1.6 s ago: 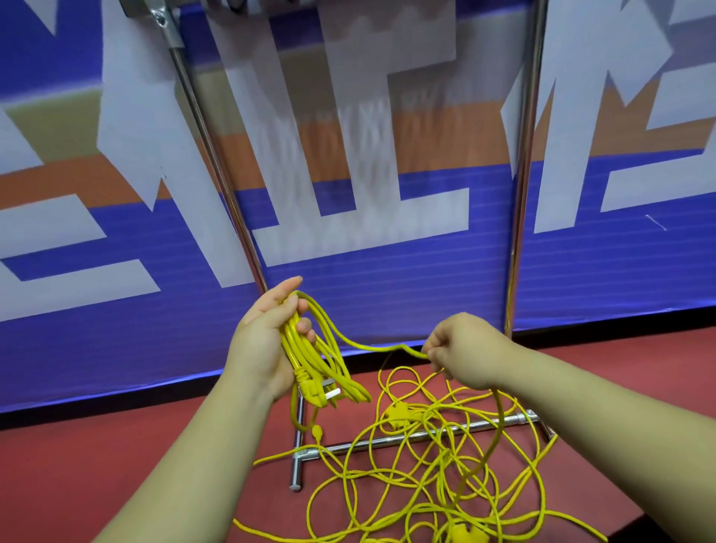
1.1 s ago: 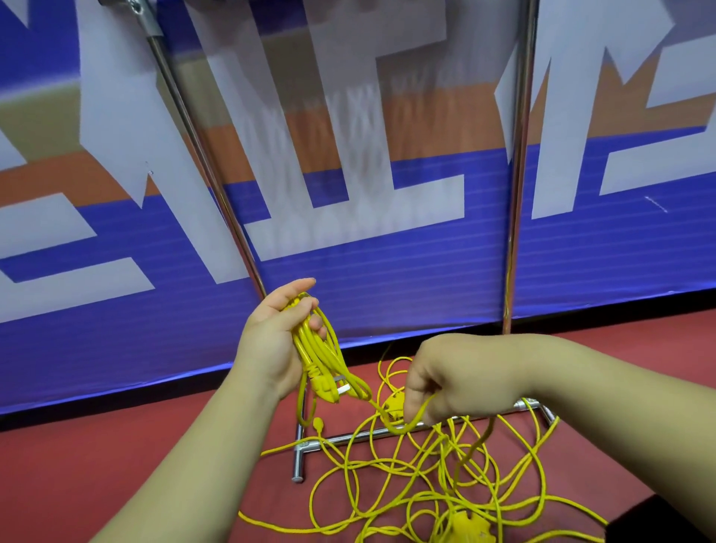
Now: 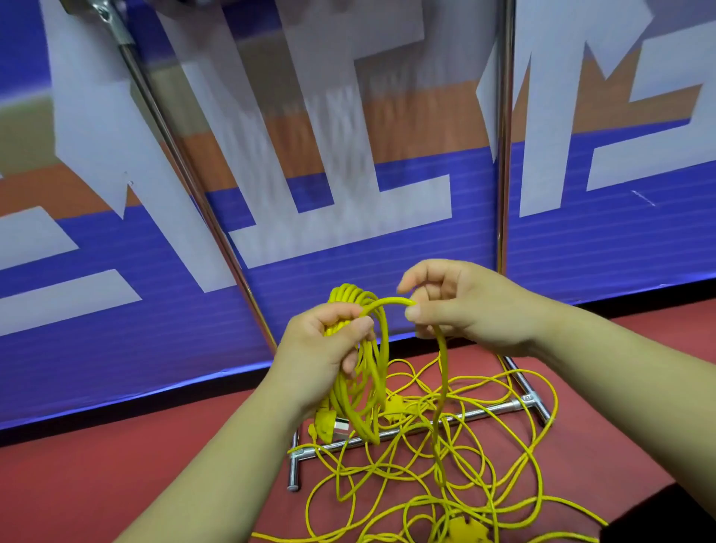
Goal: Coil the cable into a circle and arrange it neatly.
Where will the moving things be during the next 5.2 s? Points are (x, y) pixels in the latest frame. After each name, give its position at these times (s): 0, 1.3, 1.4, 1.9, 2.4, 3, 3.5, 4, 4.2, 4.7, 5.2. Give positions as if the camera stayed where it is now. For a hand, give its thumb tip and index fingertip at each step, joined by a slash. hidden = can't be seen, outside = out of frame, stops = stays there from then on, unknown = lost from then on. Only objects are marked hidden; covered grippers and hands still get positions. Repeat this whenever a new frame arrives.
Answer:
yellow extension cable: (360, 369) (272, 388) (279, 384) (372, 384) (346, 398) (349, 401) (350, 405) (372, 377) (371, 359) (364, 367) (303, 332)
left hand: (370, 317)/(371, 317) (274, 327)/(282, 315) (282, 325)/(291, 313) (357, 320)/(365, 302) (353, 362)/(361, 331) (345, 365)/(355, 312) (318, 336)/(327, 306) (339, 371)/(342, 283) (335, 329)/(322, 259) (314, 321)/(327, 244) (238, 276)/(235, 231)
right hand: (407, 315)/(402, 298) (379, 333)/(376, 351) (379, 326)/(371, 341) (422, 263)/(410, 269) (418, 302)/(420, 302) (383, 292)/(390, 290) (354, 363)/(362, 272) (388, 299)/(393, 271) (397, 291)/(402, 263) (393, 298)/(395, 271) (395, 337)/(392, 353)

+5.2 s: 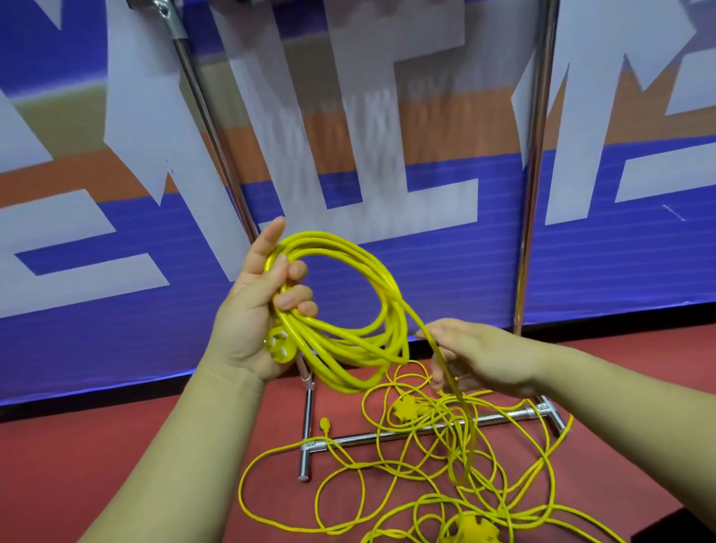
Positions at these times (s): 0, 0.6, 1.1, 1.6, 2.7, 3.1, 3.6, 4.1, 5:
yellow extension cable: (341, 319) (356, 378) (390, 404) (384, 357) (285, 371) (293, 376) (329, 381) (326, 376) (348, 363)
left hand: (293, 258)/(288, 217) (372, 334)/(379, 324) (434, 370)/(440, 357) (390, 300)/(399, 303) (273, 312)/(279, 283) (285, 323)/(293, 295) (332, 336)/(345, 311) (324, 333)/(333, 310) (348, 319)/(353, 301)
right hand: (426, 332)/(420, 347) (421, 310)/(427, 302) (434, 274)/(439, 264) (440, 364)/(447, 345) (418, 344)/(410, 342) (402, 323)/(420, 319) (397, 317)/(392, 305) (467, 296)/(461, 303) (405, 373)/(397, 366)

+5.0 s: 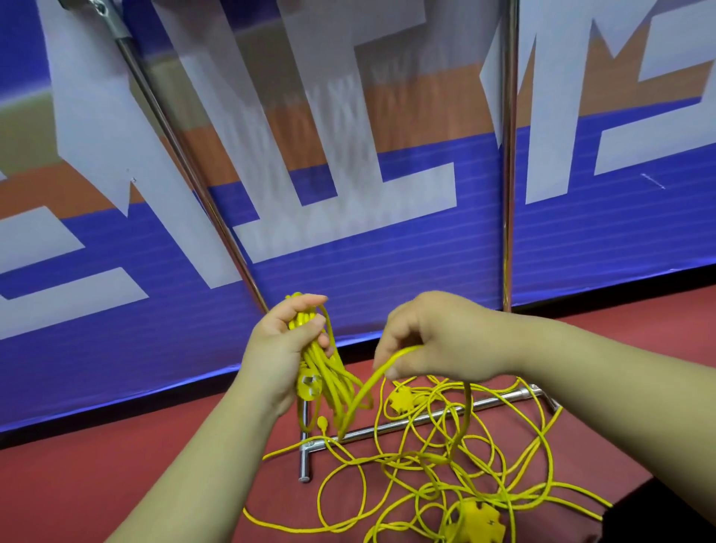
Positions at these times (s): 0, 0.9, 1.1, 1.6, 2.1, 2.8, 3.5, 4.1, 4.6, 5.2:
yellow extension cable: (324, 367) (394, 384) (375, 373) (342, 367) (358, 422) (408, 419) (299, 329) (263, 384) (271, 366) (281, 357)
left hand: (324, 320)/(327, 302) (405, 349)/(399, 288) (379, 327)/(379, 271) (345, 331)/(336, 320) (404, 367)/(406, 348) (439, 355)/(440, 360) (248, 264)/(259, 260) (250, 316)/(255, 297) (239, 308)/(242, 278) (250, 300)/(257, 274)
right hand: (382, 373)/(373, 367) (409, 308)/(430, 290) (421, 320)/(443, 300) (412, 319)/(418, 311) (391, 284)/(397, 274) (420, 272)/(422, 273) (397, 412)/(403, 392) (391, 309)/(397, 301) (417, 392)/(411, 394) (410, 334)/(408, 342)

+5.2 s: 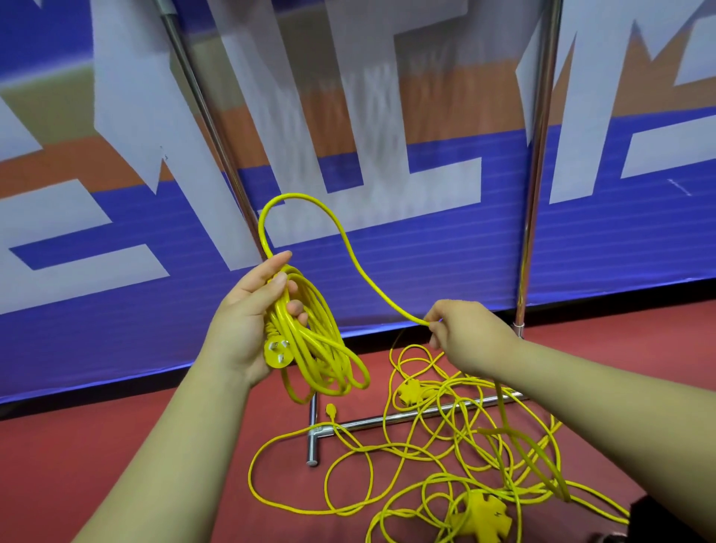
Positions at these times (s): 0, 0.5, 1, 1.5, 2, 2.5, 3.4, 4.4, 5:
yellow extension cable: (312, 336) (311, 318) (324, 337) (412, 368) (427, 365) (357, 345) (384, 354) (295, 400) (304, 352)
left hand: (290, 276)/(295, 252) (271, 264)/(275, 236) (317, 283)/(315, 258) (416, 325)/(422, 309) (437, 323)/(438, 291) (362, 309)/(366, 268) (390, 301)/(389, 270) (303, 346)/(302, 335) (293, 303)/(292, 288)
right hand: (436, 323)/(433, 331) (429, 394)/(441, 405) (426, 381)/(416, 378) (427, 318)/(441, 303) (442, 307)/(475, 291) (460, 338)/(473, 325) (438, 295)/(470, 283) (472, 277)/(478, 276) (476, 309)/(480, 305)

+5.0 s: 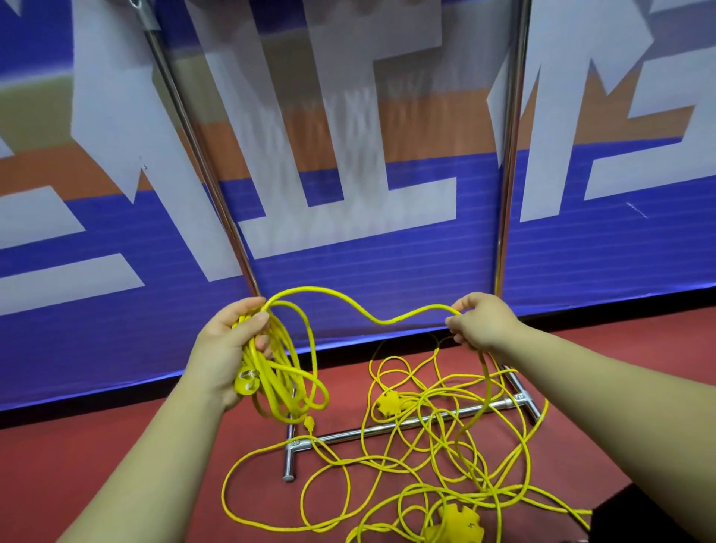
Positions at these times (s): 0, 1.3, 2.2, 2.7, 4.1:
yellow extension cable: (280, 365) (271, 348) (293, 344) (291, 327) (349, 379)
left hand: (269, 316)/(269, 302) (253, 295)/(250, 281) (267, 298)/(262, 265) (251, 277)/(238, 249) (359, 314)/(365, 313)
right hand: (449, 322)/(453, 319) (364, 381)/(366, 393) (434, 300)/(433, 306) (400, 396)/(381, 380) (388, 353)/(392, 350)

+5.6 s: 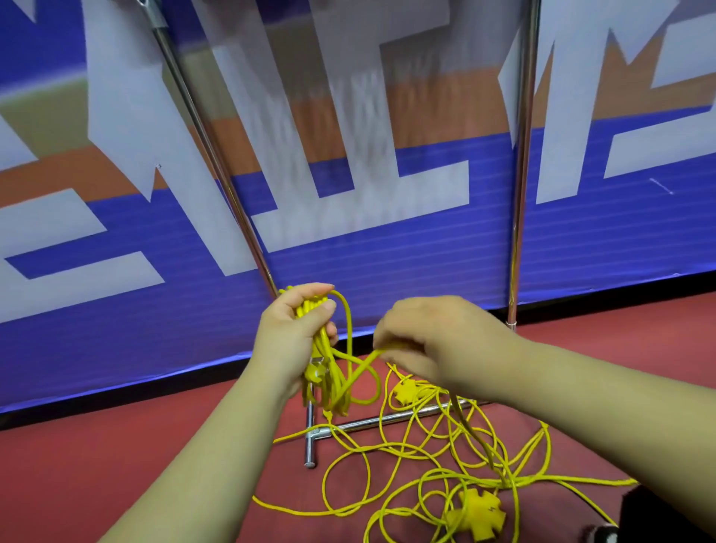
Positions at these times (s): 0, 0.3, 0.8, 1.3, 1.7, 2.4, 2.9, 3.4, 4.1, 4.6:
yellow extension cable: (331, 360) (373, 367) (400, 376) (357, 349) (368, 370) (413, 396) (387, 323) (333, 334) (314, 356) (320, 357)
left hand: (332, 306)/(333, 291) (367, 298)/(382, 290) (420, 346)/(414, 288) (359, 304)/(354, 254) (385, 348)/(382, 329) (450, 350)/(450, 347) (378, 266)/(391, 261) (319, 276)/(321, 252) (300, 296)/(306, 269) (304, 295)/(310, 270)
right hand: (381, 361)/(376, 350) (393, 326)/(425, 305) (421, 314)/(444, 296) (439, 352)/(453, 341) (444, 259)/(444, 257) (415, 246)/(421, 235) (445, 332)/(454, 316) (418, 307)/(428, 298) (428, 373)/(434, 374) (434, 289)/(443, 311)

